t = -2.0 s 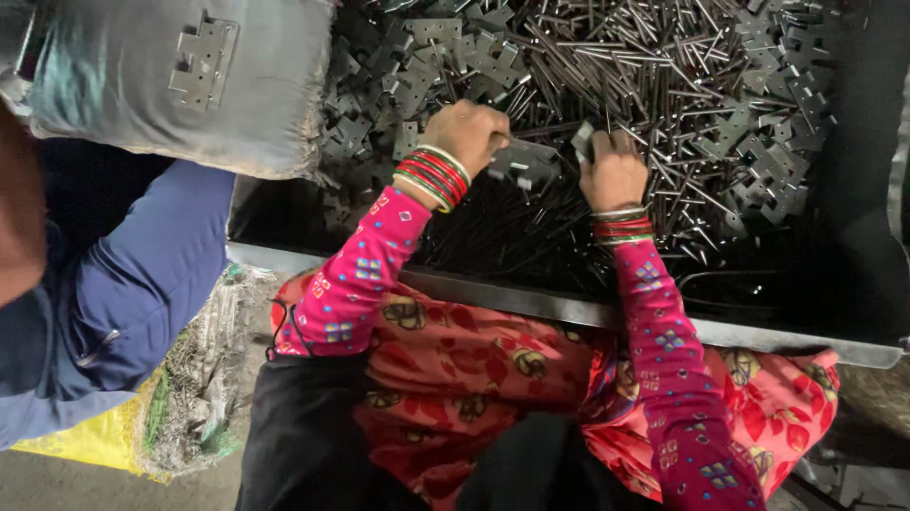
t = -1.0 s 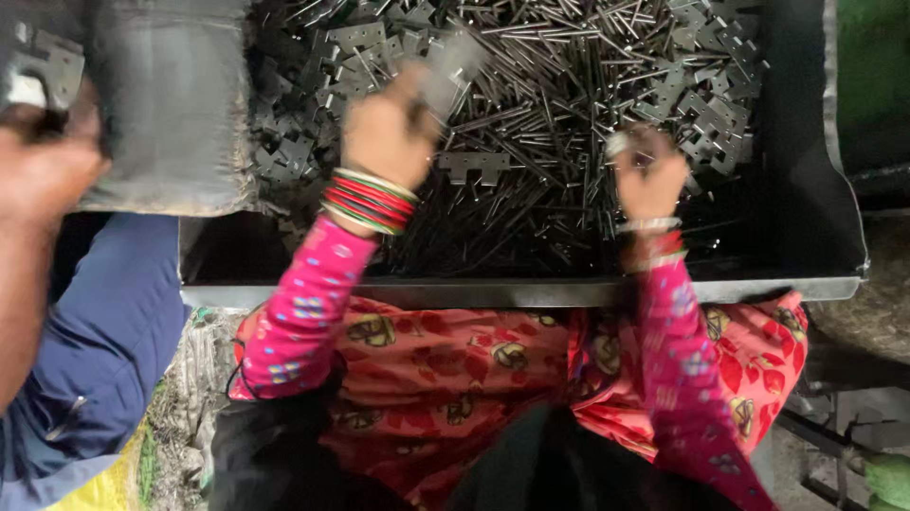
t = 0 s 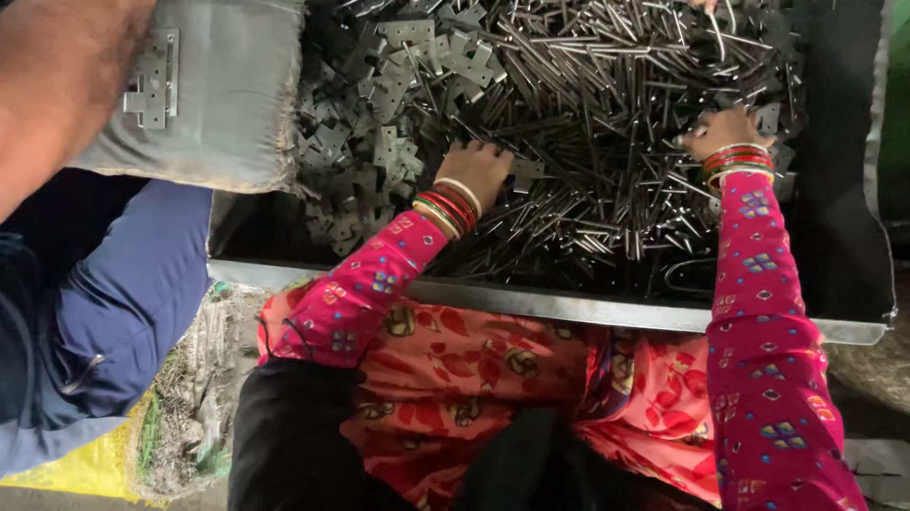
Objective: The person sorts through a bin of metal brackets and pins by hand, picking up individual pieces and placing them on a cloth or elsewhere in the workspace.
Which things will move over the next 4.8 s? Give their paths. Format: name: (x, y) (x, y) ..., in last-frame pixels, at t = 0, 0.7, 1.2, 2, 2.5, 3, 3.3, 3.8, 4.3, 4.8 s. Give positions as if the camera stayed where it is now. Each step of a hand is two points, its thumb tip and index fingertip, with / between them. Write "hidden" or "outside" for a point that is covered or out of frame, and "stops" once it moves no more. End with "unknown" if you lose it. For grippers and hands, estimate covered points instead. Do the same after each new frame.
notched steel hinge plate: (522, 172) (525, 185) (520, 126) (297, 96) (98, 70) (98, 70) hidden hidden hidden hidden
notched steel hinge plate: (758, 122) (786, 188) (686, 175) hidden hidden hidden hidden hidden hidden hidden
notched steel hinge plate: hidden (623, 222) (623, 222) (623, 222) (610, 212) (658, 202) (560, 142) (699, 182) (599, 194) hidden
notched steel hinge plate: hidden hidden hidden hidden hidden hidden (426, 123) (472, 54) (520, 129) (107, 59)
left hand: (499, 176)/(506, 158) (509, 174)/(515, 153) (522, 114)/(510, 104) (307, 43)/(291, 41) (385, 93)/(377, 92) (420, 136)/(413, 129) (436, 107)/(423, 96) (463, 60)/(453, 26) (503, 151)/(508, 129) (120, 71)/(106, 74)
right hand: (680, 143)/(700, 136) (873, 202)/(787, 180) (654, 168)/(664, 160) (643, 201)/(670, 183) (641, 196)/(658, 195) (670, 177)/(660, 180) (559, 141)/(564, 127) (734, 163)/(720, 158) (592, 194)/(592, 172) (702, 189)/(731, 179)

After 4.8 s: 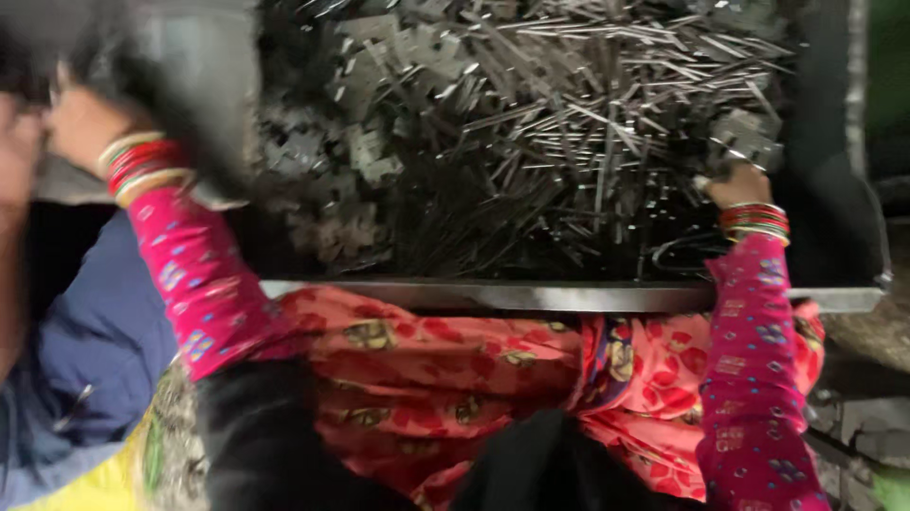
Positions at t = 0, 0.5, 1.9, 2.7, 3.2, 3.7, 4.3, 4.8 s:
notched steel hinge plate: hidden hidden (508, 170) (542, 183) (531, 174) (538, 175) (409, 101) (122, 71)
notched steel hinge plate: hidden hidden (710, 226) (580, 239) (591, 217) (588, 220) hidden hidden
left hand: (92, 80)/(78, 84) (103, 96)/(93, 101) (501, 179)/(499, 162) (553, 202)/(549, 178) (529, 186)/(529, 158) (533, 186)/(534, 163) (420, 137)/(422, 101) (247, 39)/(243, 45)
right hand: (695, 178)/(724, 166) (724, 221)/(728, 213) (707, 207)/(701, 203) (593, 210)/(582, 196) (560, 228)/(559, 210) (558, 229)/(556, 215) (587, 203)/(591, 180) (630, 202)/(649, 197)

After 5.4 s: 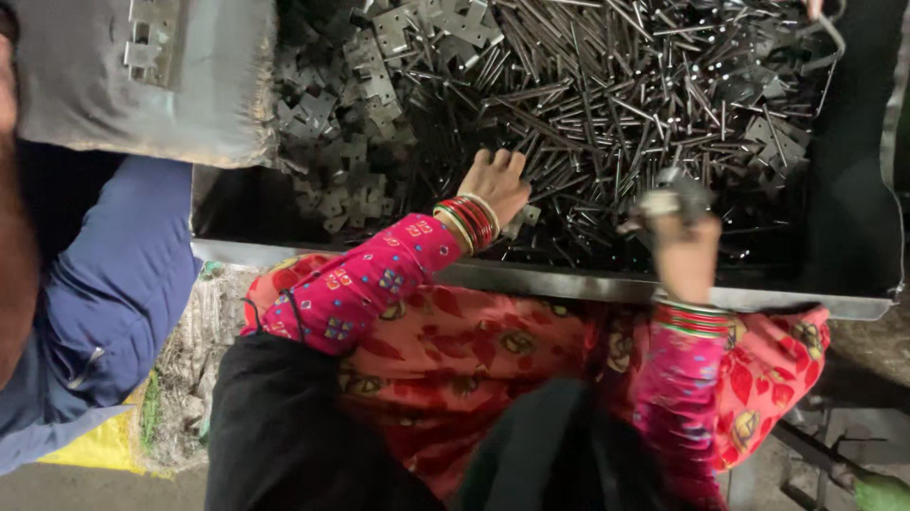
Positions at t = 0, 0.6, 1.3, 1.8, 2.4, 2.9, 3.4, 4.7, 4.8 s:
notched steel hinge plate: (520, 217) (525, 126) (563, 154) outside (99, 48) (99, 48) (99, 48) hidden hidden
notched steel hinge plate: (674, 200) (700, 207) (633, 185) hidden hidden hidden hidden hidden hidden
notched steel hinge plate: hidden hidden hidden hidden (681, 127) (585, 172) (606, 159) hidden hidden
notched steel hinge plate: hidden hidden hidden hidden hidden hidden outside (89, 57) (89, 57)
left hand: (506, 212)/(509, 202) (508, 134)/(498, 121) (535, 187)/(541, 153) (239, 33)/(227, 25) (349, 38)/(338, 41) (373, 66)/(368, 68) outside (255, 14)/(250, 20) (345, 44)/(333, 44)
right hand: (651, 206)/(651, 194) (640, 206)/(653, 201) (598, 192)/(597, 174) (700, 119)/(710, 118) (718, 161)/(721, 139) (559, 162)/(565, 151) (578, 149)/(589, 147) (514, 81)/(523, 53) (515, 83)/(526, 57)

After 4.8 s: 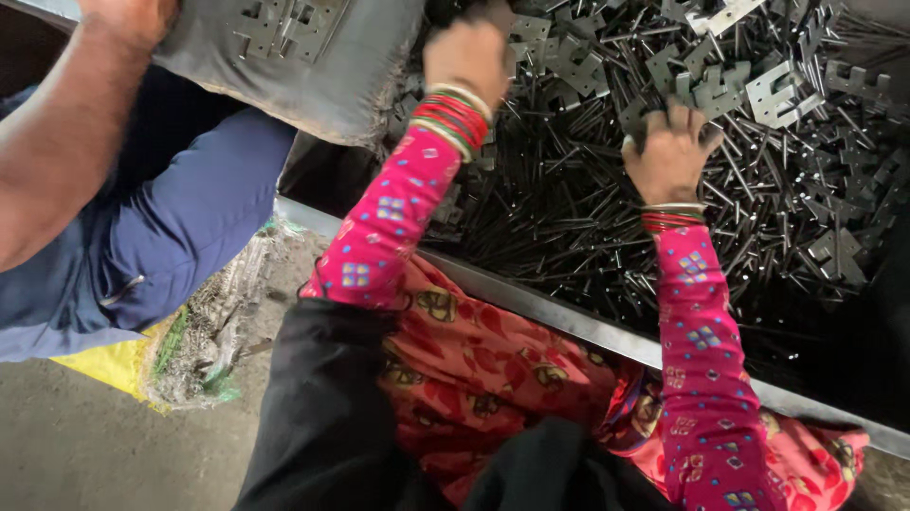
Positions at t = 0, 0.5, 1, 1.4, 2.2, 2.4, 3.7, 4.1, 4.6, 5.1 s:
bent wire hook tool: (776, 348) (776, 348) (776, 348) (776, 348) (800, 338) (798, 341) (779, 376) (643, 353) (549, 205) (415, 160)
notched steel hinge plate: (638, 116) (694, 192) (600, 182) (680, 258) hidden hidden hidden hidden hidden hidden
notched steel hinge plate: hidden hidden (503, 88) (554, 108) (649, 221) (607, 130) hidden hidden hidden hidden
left hand: (483, 61)/(472, 58) (482, 97)/(478, 91) (497, 115)/(492, 98) (581, 83)/(572, 62) (621, 234)/(649, 210) (595, 171)/(617, 152) (695, 383)/(758, 307) (676, 296)/(726, 283) (660, 262)/(684, 247) (559, 181)/(568, 145)
right hand: (629, 146)/(649, 125) (662, 195)/(663, 188) (585, 189)/(600, 175) (696, 228)/(686, 217) (711, 325)/(752, 319) (712, 319)/(742, 317) (756, 401)/(764, 390) (637, 376)/(655, 355) (613, 300)/(608, 268) (506, 185)/(503, 148)

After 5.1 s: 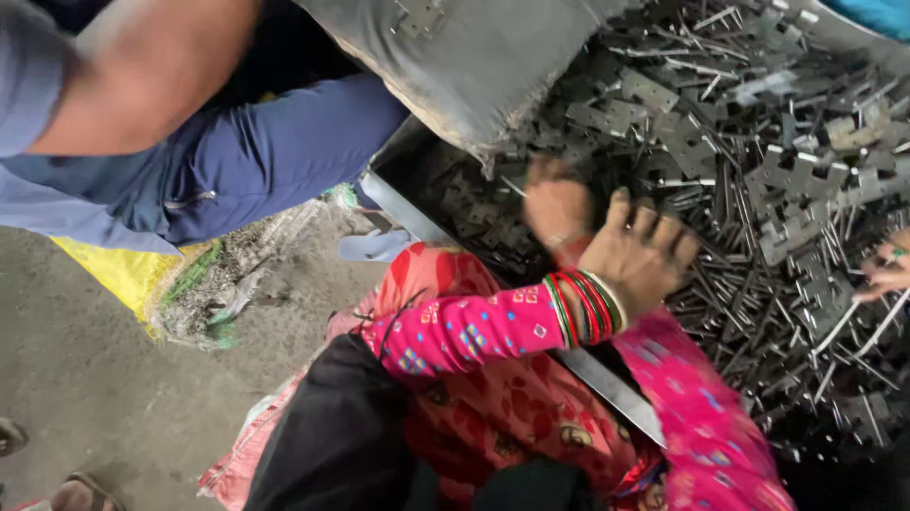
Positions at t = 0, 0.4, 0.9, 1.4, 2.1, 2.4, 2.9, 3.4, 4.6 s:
bent wire hook tool: (513, 187) (526, 187) (689, 310) (496, 188) (641, 250) (769, 265) (794, 364) (791, 359) outside
left hand: (661, 263)/(683, 232) (686, 225)/(716, 193) (657, 169)/(696, 129) (653, 118)/(676, 88) (636, 135)/(652, 116) (694, 260)/(674, 242) (712, 350)/(712, 355) (729, 361)/(744, 339) (811, 371)/(819, 361)
right hand: (588, 242)/(598, 206) (625, 261)/(626, 224) (739, 352)/(735, 300) (542, 181)/(543, 167) (695, 301)/(699, 250) (700, 327)/(703, 312) (702, 379)/(675, 373) outside outside

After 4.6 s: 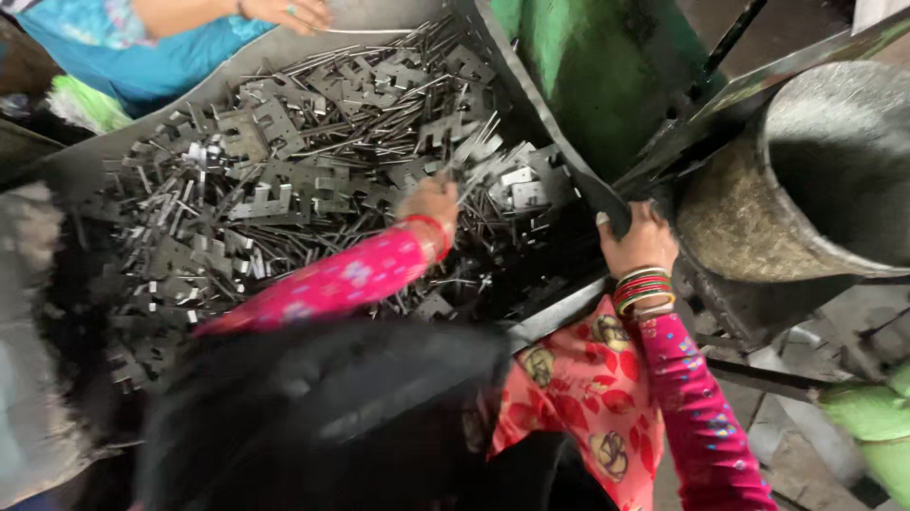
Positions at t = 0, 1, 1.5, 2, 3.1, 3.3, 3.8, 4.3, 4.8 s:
bent wire hook tool: (466, 156) (402, 243) (358, 302) (522, 193) (333, 306) (400, 255) (464, 263) (364, 287) (492, 249)
left hand: (458, 217)/(458, 202) (496, 208)/(490, 194) (311, 321)/(317, 281) (486, 216)/(488, 196) (278, 350)/(278, 315) (334, 306)/(339, 268) (440, 244)/(442, 225) (286, 304)/(289, 287) (472, 245)/(480, 229)

